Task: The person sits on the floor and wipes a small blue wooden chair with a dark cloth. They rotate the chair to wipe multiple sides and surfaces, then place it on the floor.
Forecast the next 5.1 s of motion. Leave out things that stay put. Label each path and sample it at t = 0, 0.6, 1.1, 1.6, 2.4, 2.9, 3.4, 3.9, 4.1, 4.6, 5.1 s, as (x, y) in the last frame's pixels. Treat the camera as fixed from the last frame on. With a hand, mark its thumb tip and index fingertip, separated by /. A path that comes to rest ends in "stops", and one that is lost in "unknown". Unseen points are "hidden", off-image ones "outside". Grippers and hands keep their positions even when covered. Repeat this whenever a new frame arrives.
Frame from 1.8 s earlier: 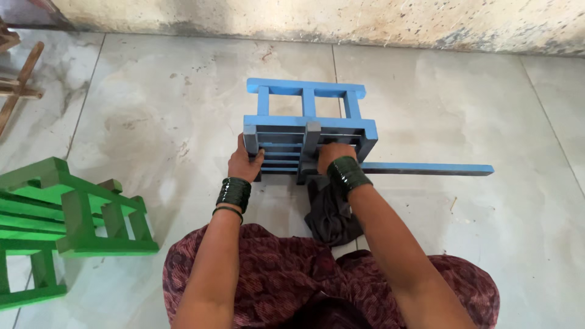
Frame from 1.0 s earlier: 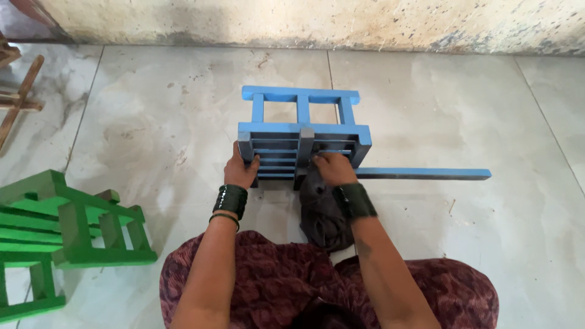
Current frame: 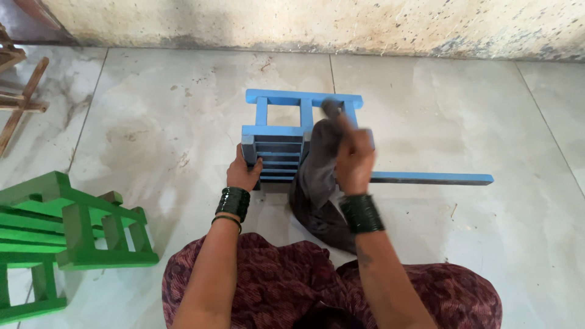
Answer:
small blue wooden chair with long pole: (302, 141) (307, 142) (305, 144) (304, 143) (306, 142) (305, 142) (306, 142) (312, 145) stops
dark grey cloth: (317, 186) (323, 228) (319, 218) (319, 215) (317, 213) (316, 205) (303, 215) (316, 211) (309, 215) (320, 215) (334, 216)
right hand: (349, 136)/(343, 117) (363, 215)/(358, 210) (328, 165)/(334, 158) (322, 145)/(325, 138) (323, 149)/(326, 148) (326, 138)/(330, 135) (320, 209)/(311, 202) (350, 178)/(359, 159) (339, 180)/(341, 161) (367, 196)/(357, 182) (395, 179)/(395, 162)

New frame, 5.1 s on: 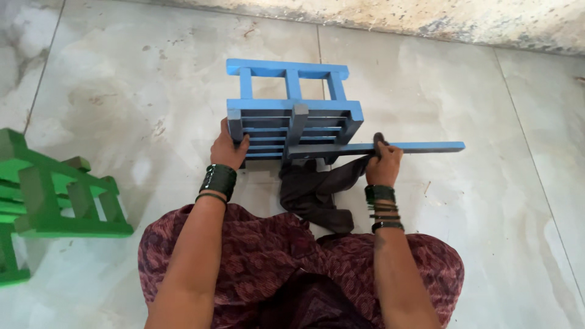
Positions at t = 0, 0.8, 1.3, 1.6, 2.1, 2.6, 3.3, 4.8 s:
small blue wooden chair with long pole: (297, 118) (298, 117) (298, 116) (298, 116) (289, 120) (277, 110) (249, 130) (271, 130)
dark grey cloth: (316, 190) (308, 191) (313, 192) (301, 194) (316, 192) (325, 182) (279, 190) (300, 183)
left hand: (248, 135)/(231, 115) (248, 137)/(233, 117) (250, 135)/(231, 112) (249, 137)/(232, 116) (246, 137)/(227, 121) (236, 126)/(223, 111) (192, 123)/(180, 108) (221, 139)/(208, 120)
right hand: (377, 154)/(378, 138) (342, 168)/(332, 154) (353, 185)/(347, 175) (329, 156)/(322, 140) (355, 166)/(356, 155) (362, 136)/(370, 131) (266, 122)/(281, 104) (315, 165)/(318, 161)

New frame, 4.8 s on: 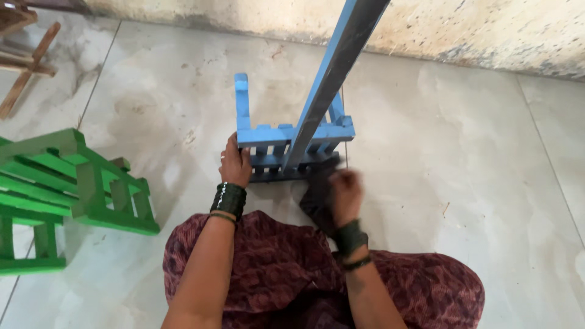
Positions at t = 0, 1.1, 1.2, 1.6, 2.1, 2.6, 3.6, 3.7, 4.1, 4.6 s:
small blue wooden chair with long pole: (294, 142) (296, 142) (295, 141) (304, 142) (304, 147) stops
dark grey cloth: (319, 194) (330, 206) (331, 206) (327, 201) (335, 214) (337, 213) (334, 208) (330, 207) (340, 215) (338, 212)
left hand: (247, 148)/(237, 130) (251, 148)/(243, 132) (252, 146)/(245, 132) (265, 155)/(255, 139) (275, 164)/(264, 150) stops
right hand: (334, 177)/(337, 173) (339, 167)/(333, 153) (352, 169)/(350, 153) (314, 221)/(320, 214) (306, 170)/(307, 156) (291, 171)/(314, 153) (279, 197)/(284, 175) (278, 209)/(279, 193) (297, 187)/(303, 166) (288, 185)/(285, 170)

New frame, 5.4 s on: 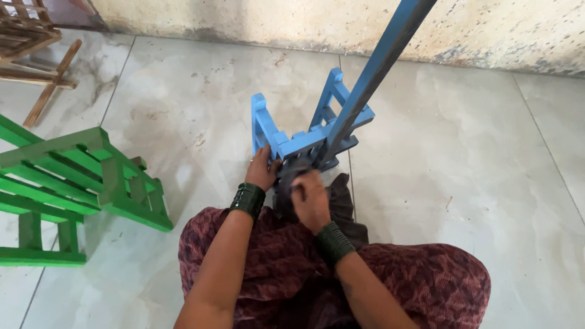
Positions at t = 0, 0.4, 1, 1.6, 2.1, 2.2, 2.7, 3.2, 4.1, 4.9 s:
small blue wooden chair with long pole: (308, 144) (308, 145) (305, 147) (308, 146) (308, 147) (307, 148) (313, 145) (312, 145) (321, 140) (325, 143)
dark grey cloth: (336, 205) (327, 188) (365, 106) (345, 178) (427, 85) (424, 71) (332, 180) (369, 130) (329, 199) (311, 195)
left hand: (280, 158)/(271, 142) (280, 160)/(271, 146) (281, 160)/(271, 145) (283, 157)/(271, 141) (284, 159)/(273, 143) (284, 160)/(272, 144) (282, 154)/(271, 140) (282, 153)/(273, 141) (298, 150)/(302, 126) (307, 134)/(307, 133)
right hand: (298, 188)/(297, 182) (374, 186)/(369, 189) (404, 60)/(426, 26) (372, 150)/(383, 124) outside outside (364, 118)/(355, 116) (400, 52)/(384, 20) (353, 179)/(347, 166) (331, 181)/(337, 158)

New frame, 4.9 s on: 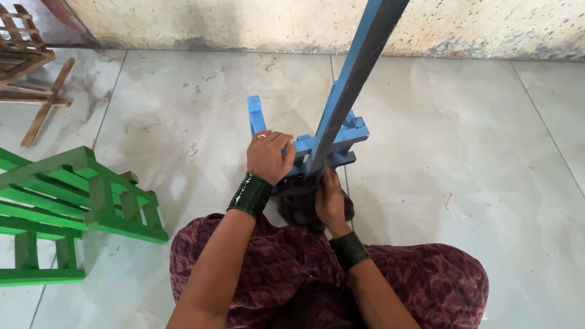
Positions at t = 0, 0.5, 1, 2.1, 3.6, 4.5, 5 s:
small blue wooden chair with long pole: (309, 149) (311, 149) (314, 148) (315, 148) (308, 151) (307, 139) (305, 128)
dark grey cloth: (302, 201) (321, 194) (327, 198) (323, 207) (362, 245) (343, 222) (341, 213)
left hand: (290, 141)/(291, 140) (296, 135)/(288, 141) (296, 135)/(289, 141) (296, 135)/(290, 140) (298, 136)/(289, 139) (308, 134)/(289, 123) (304, 116)/(284, 109)
right hand: (321, 186)/(325, 163) (335, 176)/(342, 159) (352, 180)/(354, 164) (329, 204)/(343, 182) (381, 231)/(384, 223) (339, 188)/(357, 164) (290, 187)/(301, 169)

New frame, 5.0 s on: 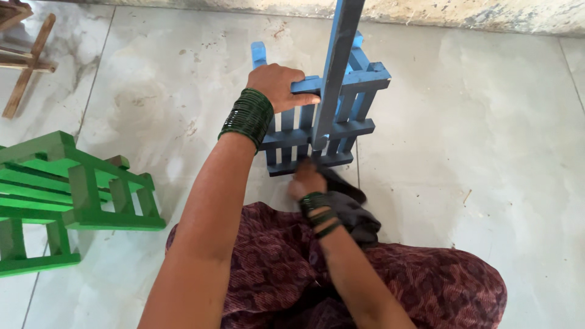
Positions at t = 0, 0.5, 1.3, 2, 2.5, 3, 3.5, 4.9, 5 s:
small blue wooden chair with long pole: (318, 117) (318, 114) (320, 110) (319, 109) (319, 107) (320, 111) (318, 105) stops
dark grey cloth: (350, 208) (344, 207) (345, 200) (325, 184) (323, 185) (323, 189) (318, 187) (313, 192) (311, 188)
left hand: (318, 103)/(294, 92) (318, 98)/(295, 87) (321, 95)/(299, 84) (320, 91)/(300, 80) (320, 91)/(299, 81) (321, 93)/(304, 79) (321, 88)/(302, 75) stops
right hand: (296, 177)/(310, 158) (349, 164)/(344, 152) (352, 161)/(346, 148) (342, 144)/(371, 125) (338, 149)/(342, 127) (332, 162)/(340, 138) (326, 165)/(338, 139) (304, 167)/(313, 144) (303, 157)/(308, 142)

